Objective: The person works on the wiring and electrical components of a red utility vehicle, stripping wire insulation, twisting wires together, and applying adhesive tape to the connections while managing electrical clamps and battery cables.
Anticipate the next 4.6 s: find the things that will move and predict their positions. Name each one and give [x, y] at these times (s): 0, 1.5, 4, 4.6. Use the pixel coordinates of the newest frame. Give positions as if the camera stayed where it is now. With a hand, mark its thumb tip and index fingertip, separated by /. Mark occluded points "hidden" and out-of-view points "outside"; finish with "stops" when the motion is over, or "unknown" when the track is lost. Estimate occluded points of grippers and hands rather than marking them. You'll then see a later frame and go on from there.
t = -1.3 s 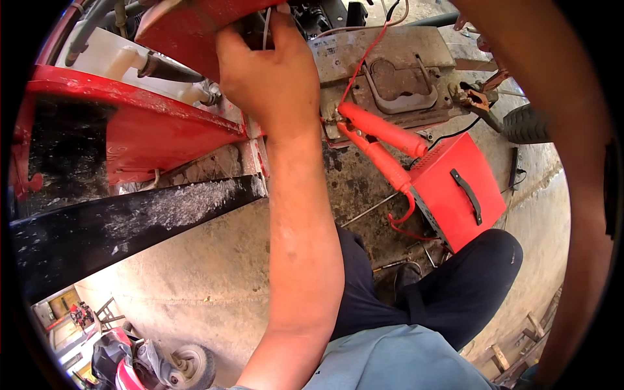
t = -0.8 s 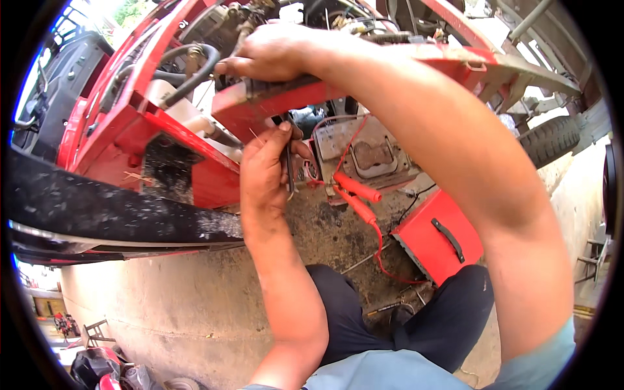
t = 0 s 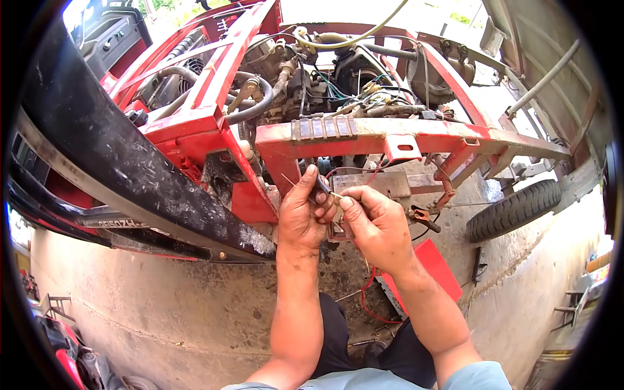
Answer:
black-sleeved cable with yellow wire: [327, 190] [336, 198] hidden [317, 214]
left hand: [307, 168]/[319, 182] [314, 181]/[332, 189] unknown
right hand: [345, 202]/[336, 203] [353, 228]/[351, 225] [472, 348]/[470, 346] [486, 287]/[484, 284]

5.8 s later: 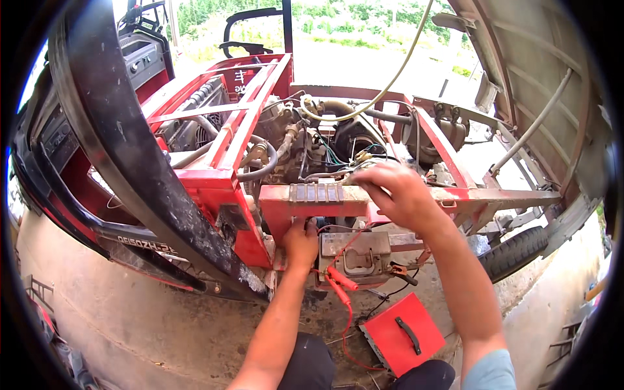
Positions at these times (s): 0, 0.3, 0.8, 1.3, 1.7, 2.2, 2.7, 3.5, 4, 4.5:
black-sleeved cable with yellow wire: hidden hidden [369, 122] [477, 200] [453, 262] [431, 277] [420, 274] [426, 278] [424, 267] [421, 277]
left hand: [312, 221]/[310, 219] [312, 219]/[310, 211] [312, 220]/[311, 218] [369, 243]/[372, 244] [441, 272]/[458, 252] [419, 276]/[427, 266] [415, 286]/[430, 271] [420, 273]/[425, 255] [417, 277]/[417, 269] [416, 287]/[418, 282]
right hand: [365, 189]/[357, 180] [329, 172]/[325, 166] [373, 128]/[369, 135] [476, 189]/[465, 185] [459, 268]/[459, 252] [440, 281]/[434, 276] [420, 293]/[423, 284] [433, 284]/[432, 279] [424, 281]/[428, 273] [423, 289]/[429, 282]

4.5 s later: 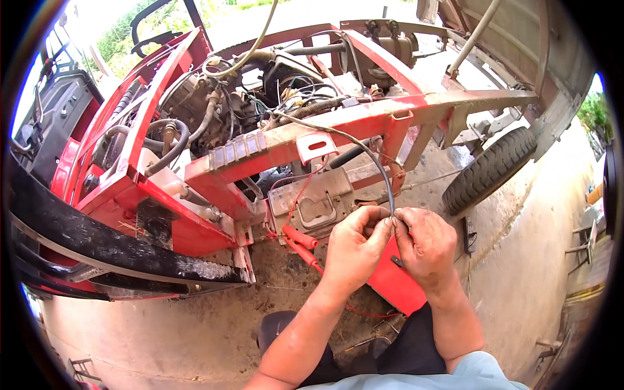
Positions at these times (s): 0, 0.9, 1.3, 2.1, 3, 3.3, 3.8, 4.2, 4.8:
black-sleeved cable with yellow wire: [392, 210] [395, 201] [393, 212] [409, 213] [398, 219] [392, 212] [389, 214] [395, 210] [393, 194]
left hand: [390, 222]/[391, 216] [394, 217]/[390, 208] [387, 226]/[385, 214] [398, 225]/[397, 228] [392, 230]/[391, 226] [384, 222]/[389, 220] [383, 224]/[385, 218] [381, 222]/[383, 229] [370, 234]/[361, 246]
right hand: [400, 222]/[402, 214] [405, 216]/[405, 209] [401, 222]/[402, 216] [424, 218]/[415, 204] [401, 222]/[406, 223] [404, 209]/[397, 217] [397, 221]/[392, 214] [398, 220]/[403, 214] [408, 188]/[413, 183]

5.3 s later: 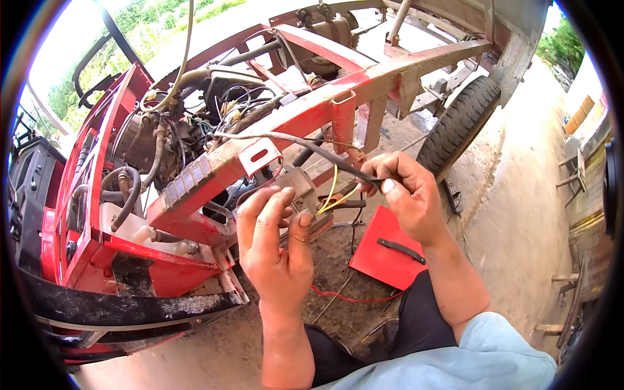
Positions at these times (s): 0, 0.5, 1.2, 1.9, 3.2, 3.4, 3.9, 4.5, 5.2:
black-sleeved cable with yellow wire: [365, 176] [353, 194] [334, 203] [334, 194] [324, 200] [319, 184] [260, 55] [234, 48] [226, 68]
left hand: [308, 211]/[291, 192] [341, 205]/[337, 187] [332, 212]/[319, 194] [333, 204]/[327, 196] [320, 213]/[316, 208] [340, 215]/[335, 212] [243, 158]/[237, 151] [219, 127]/[216, 128] [217, 109]/[197, 85]
right hand: [385, 184]/[377, 179] [375, 191]/[362, 187] [345, 213]/[343, 202] [340, 211]/[344, 199] [334, 207]/[332, 198] [320, 191]/[328, 180] [266, 52]/[279, 52] [235, 42]/[251, 36] [235, 62]/[229, 68]

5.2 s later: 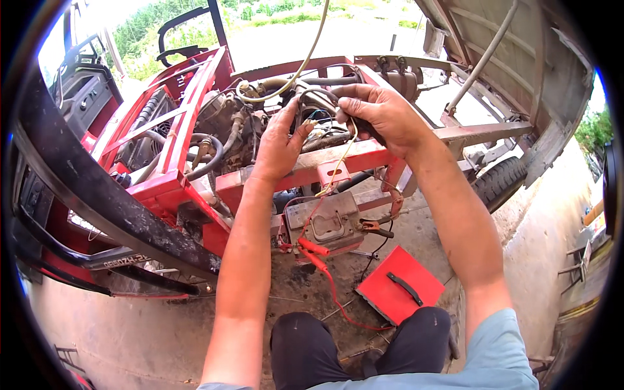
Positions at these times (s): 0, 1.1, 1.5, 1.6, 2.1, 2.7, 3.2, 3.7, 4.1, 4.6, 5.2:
black-sleeved cable with yellow wire: [330, 97] [265, 143] [234, 155] [214, 158] [232, 110] hidden hidden hidden hidden hidden hidden
left hand: [307, 124]/[297, 98] [259, 148]/[261, 131] [246, 144]/[246, 135] [234, 151]/[238, 141] [242, 119]/[242, 99] [244, 141]/[238, 147] [246, 148]/[245, 161] [270, 150]/[258, 149] [293, 139]/[292, 133] [295, 141]/[291, 141] [292, 143]/[290, 143]
right hand: [344, 100]/[335, 101] [371, 151]/[367, 139] [390, 213]/[386, 206] [388, 218]/[385, 211] [393, 219]/[390, 213] [391, 222]/[388, 216] [392, 225]/[391, 219] [390, 228]/[387, 222] [386, 224]/[383, 218] [383, 221]/[381, 216] [382, 221]/[379, 215]

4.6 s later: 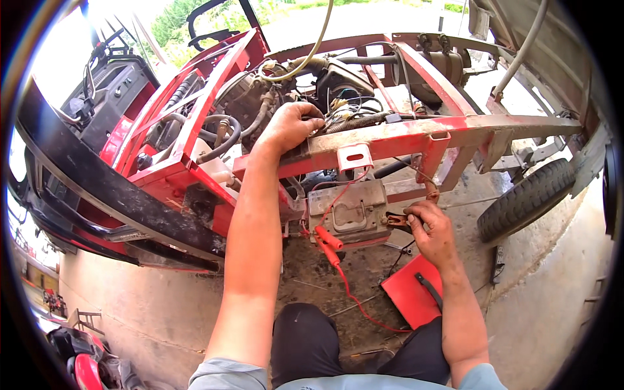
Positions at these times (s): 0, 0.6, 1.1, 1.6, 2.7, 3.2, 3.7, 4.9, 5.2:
left hand: [320, 123]/[317, 123] [316, 124]/[315, 125] [317, 125]/[317, 122] [317, 122]/[316, 122] [281, 123]/[272, 139] [277, 131]/[270, 143] [280, 142]/[276, 155] [283, 156]/[279, 164] [285, 164]/[280, 170]
right hand: [413, 218]/[410, 212] [411, 217]/[409, 210] [411, 218]/[409, 211] [410, 217]/[408, 211] [408, 215]/[406, 208] [412, 210]/[415, 209] [403, 100]/[405, 98] [408, 128]/[415, 131] [407, 127]/[414, 131]

